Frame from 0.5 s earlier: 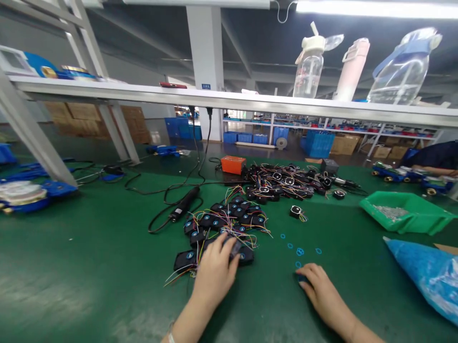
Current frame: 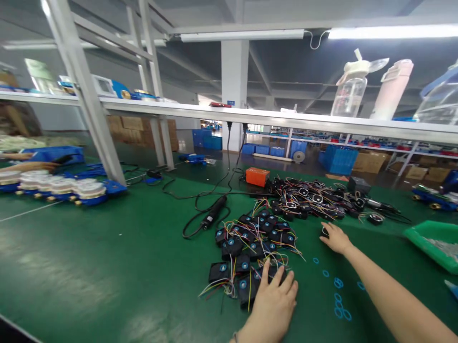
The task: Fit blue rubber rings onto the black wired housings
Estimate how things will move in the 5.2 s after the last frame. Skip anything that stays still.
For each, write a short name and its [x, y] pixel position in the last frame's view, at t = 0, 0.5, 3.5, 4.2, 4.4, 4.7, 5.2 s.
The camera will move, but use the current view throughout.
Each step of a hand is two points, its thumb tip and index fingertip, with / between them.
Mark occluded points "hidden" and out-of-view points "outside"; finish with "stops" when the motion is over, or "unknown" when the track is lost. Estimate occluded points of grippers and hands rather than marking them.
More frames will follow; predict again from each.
black wired housing: [326, 232] [311, 259] [309, 261] [309, 269] [325, 276] [325, 284] [336, 292]
blue rubber ring: hidden hidden hidden hidden hidden [345, 269] [356, 300]
left hand: [296, 298]/[300, 283] [288, 284]/[291, 264] [313, 257]/[302, 248] [301, 254]/[308, 257] [325, 264]/[319, 260] [332, 297]/[326, 268] [354, 301]/[343, 284]
right hand: [320, 233]/[320, 225] [323, 251]/[308, 247] [351, 216]/[350, 210] [368, 307]/[356, 292] [353, 301]/[347, 302] [354, 282]/[340, 278] [362, 300]/[359, 303]

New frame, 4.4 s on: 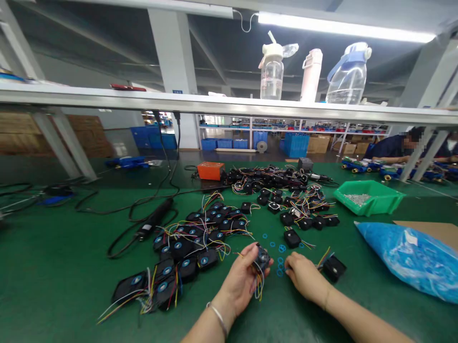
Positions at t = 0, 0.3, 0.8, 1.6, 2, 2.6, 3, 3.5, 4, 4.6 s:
black wired housing: [261, 258] [263, 264] [271, 267] [277, 274] [277, 279] [247, 258] [237, 251] stops
black wired housing: [292, 238] [292, 238] [292, 238] [292, 238] [292, 238] [295, 238] [266, 275] [275, 287] [277, 288] [280, 287]
blue rubber ring: hidden [280, 245] [287, 270] hidden hidden hidden hidden hidden hidden hidden
blue rubber ring: hidden hidden hidden hidden hidden hidden hidden hidden [291, 268] [282, 287]
left hand: [258, 248]/[257, 245] [266, 275]/[264, 250] [283, 272]/[278, 260] [285, 281]/[284, 259] [284, 291]/[287, 265] [248, 263]/[244, 240] [273, 275]/[266, 255] [285, 301]/[279, 269] [285, 300]/[280, 278] [286, 293]/[285, 276]
right hand: [290, 270]/[285, 273] [285, 254]/[276, 255] [291, 267]/[290, 271] [288, 280]/[288, 258] [287, 289]/[285, 265] [292, 243]/[298, 232] [274, 296]/[277, 264] [288, 271]/[284, 273] [293, 266]/[289, 265] [284, 285]/[281, 279]

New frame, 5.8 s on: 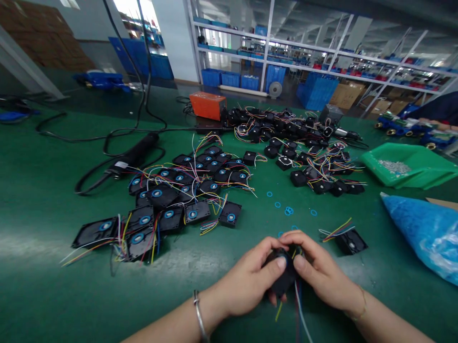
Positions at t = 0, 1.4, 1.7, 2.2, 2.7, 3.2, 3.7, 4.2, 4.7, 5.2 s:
black wired housing: [281, 270] [234, 244] [234, 244] [234, 244] [234, 244] [234, 244] [206, 228] [202, 224] [207, 231] [207, 231]
black wired housing: [351, 240] [264, 284] [269, 271] [272, 258] [274, 260] [265, 260] [241, 236] [240, 235] [230, 233] [230, 233]
black wired housing: [298, 178] [298, 178] [298, 178] [298, 178] [298, 178] [298, 178] [298, 178] [298, 178] [294, 180] [255, 259]
blue rubber ring: [283, 258] [210, 235] stops
blue rubber ring: hidden hidden [290, 228] [286, 264] [280, 265] [274, 266] [259, 255] [245, 245] [233, 237] [233, 237]
left hand: [287, 260]/[289, 254] [280, 276]/[271, 247] [271, 281]/[267, 242] [279, 279]/[277, 241] [285, 276]/[281, 240] [271, 263]/[270, 233] [246, 233]/[245, 212] [244, 228]/[244, 203] [267, 264]/[277, 250] [254, 231]/[263, 222]
right hand: [297, 258]/[284, 245] [278, 319]/[283, 257] [297, 228]/[293, 226] [292, 257]/[294, 265] [285, 267]/[285, 249] [294, 236]/[288, 226] [313, 214]/[310, 211] [305, 226]/[298, 222] [291, 185]/[299, 173] [260, 269]/[269, 234]

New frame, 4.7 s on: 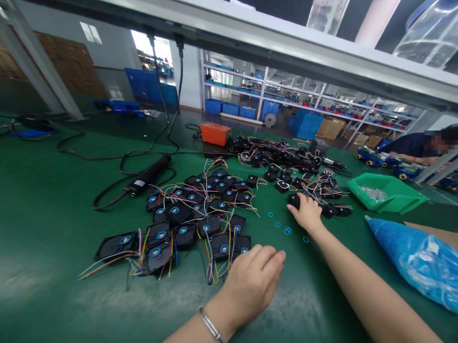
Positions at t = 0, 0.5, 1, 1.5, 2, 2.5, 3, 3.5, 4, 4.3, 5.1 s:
black wired housing: [295, 201] [271, 261] [287, 265] [291, 270] [293, 274] [281, 263] [278, 285] [277, 285] hidden hidden hidden
black wired housing: hidden [316, 207] [316, 207] [316, 207] [316, 207] [316, 207] [315, 208] [301, 245] [290, 264] [287, 255] [288, 258]
blue rubber ring: [306, 239] [306, 239] [305, 239] [288, 264] hidden hidden hidden hidden hidden hidden hidden
blue rubber ring: hidden hidden hidden hidden hidden [283, 251] [283, 251] [283, 251] [290, 249] [295, 247] [287, 269]
left hand: [278, 271]/[286, 259] [266, 242]/[271, 236] [276, 253]/[286, 250] [285, 262]/[291, 255] [290, 267]/[298, 260] [282, 253]/[283, 258] [282, 274]/[286, 279] [285, 260]/[284, 242] [286, 264]/[292, 252] [281, 255]/[282, 245] [292, 273]/[282, 246]
right hand: [292, 206]/[298, 196] [272, 276]/[278, 246] [307, 236]/[309, 241] [291, 265]/[290, 270] [289, 273]/[281, 258] [310, 226]/[311, 218] [312, 209]/[316, 201] [295, 255]/[305, 229] [292, 252]/[287, 251] [299, 246]/[300, 252] [291, 268]/[296, 253]

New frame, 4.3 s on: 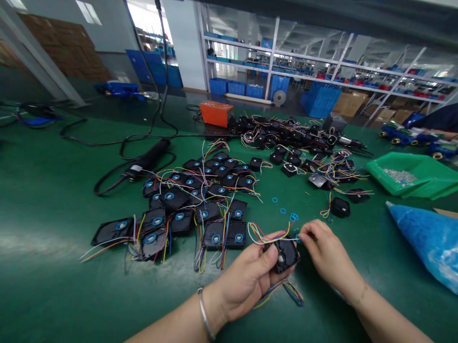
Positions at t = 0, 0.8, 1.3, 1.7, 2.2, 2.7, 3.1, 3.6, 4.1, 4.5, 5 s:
black wired housing: hidden hidden hidden [273, 278] [238, 195] hidden hidden hidden hidden hidden hidden
black wired housing: [285, 254] [287, 256] [284, 264] [207, 206] hidden hidden hidden hidden hidden hidden hidden
black wired housing: [340, 207] [340, 207] [340, 207] [340, 207] [340, 207] [336, 206] [278, 255] [278, 255] [281, 252] [283, 255] [277, 250]
blue rubber ring: hidden hidden hidden [276, 271] [240, 198] hidden hidden hidden hidden hidden hidden
blue rubber ring: [298, 237] [287, 263] hidden hidden hidden hidden hidden hidden hidden hidden hidden
left hand: [279, 252]/[283, 236] [292, 272]/[282, 237] [293, 282]/[281, 235] [219, 211]/[206, 185] [205, 207]/[195, 186] [267, 257]/[281, 242] [279, 252]/[280, 236] [281, 267]/[275, 237] [283, 271]/[277, 235] [282, 273]/[278, 230] [286, 263]/[280, 232]
right hand: [303, 236]/[304, 243] [292, 263]/[298, 246] [289, 270]/[290, 237] [281, 289]/[277, 241] [233, 211]/[244, 186] [335, 208]/[335, 191] [281, 270]/[284, 227] [296, 216]/[295, 219] [285, 259]/[283, 261] [284, 263]/[283, 232] [287, 248]/[282, 225]

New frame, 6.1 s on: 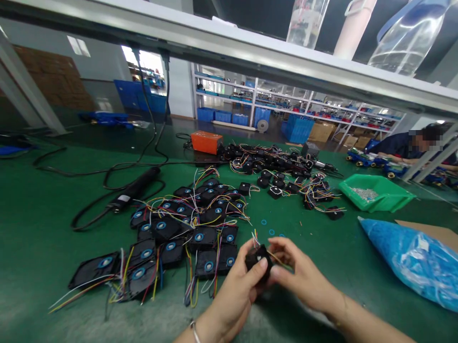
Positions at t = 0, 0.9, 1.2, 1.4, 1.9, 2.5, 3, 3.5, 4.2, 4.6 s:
black wired housing: [259, 262] [274, 280] [276, 281] [278, 283] [275, 281] [252, 264] hidden hidden hidden hidden
black wired housing: [334, 212] [334, 212] [334, 212] [334, 212] [334, 212] [334, 212] [334, 212] [328, 217] [276, 275] [273, 270]
blue rubber ring: hidden [283, 241] [283, 241] [283, 241] [283, 241] [283, 241] [283, 241] [283, 241] [284, 244] [289, 268]
left hand: [265, 260]/[261, 243] [273, 264]/[280, 269] [274, 265]/[285, 268] [280, 270]/[286, 271] [277, 271]/[275, 273] [256, 251]/[254, 255] [203, 214]/[177, 203] [276, 276]/[278, 268] [271, 260]/[276, 257] [254, 247]/[272, 255]
right hand: [271, 270]/[268, 244] [278, 269]/[274, 269] [279, 270]/[278, 262] [280, 271]/[278, 257] [275, 273]/[268, 264] [285, 245]/[282, 235] [300, 226]/[302, 215] [321, 215]/[334, 207] [285, 241]/[284, 241] [295, 267]/[292, 266]

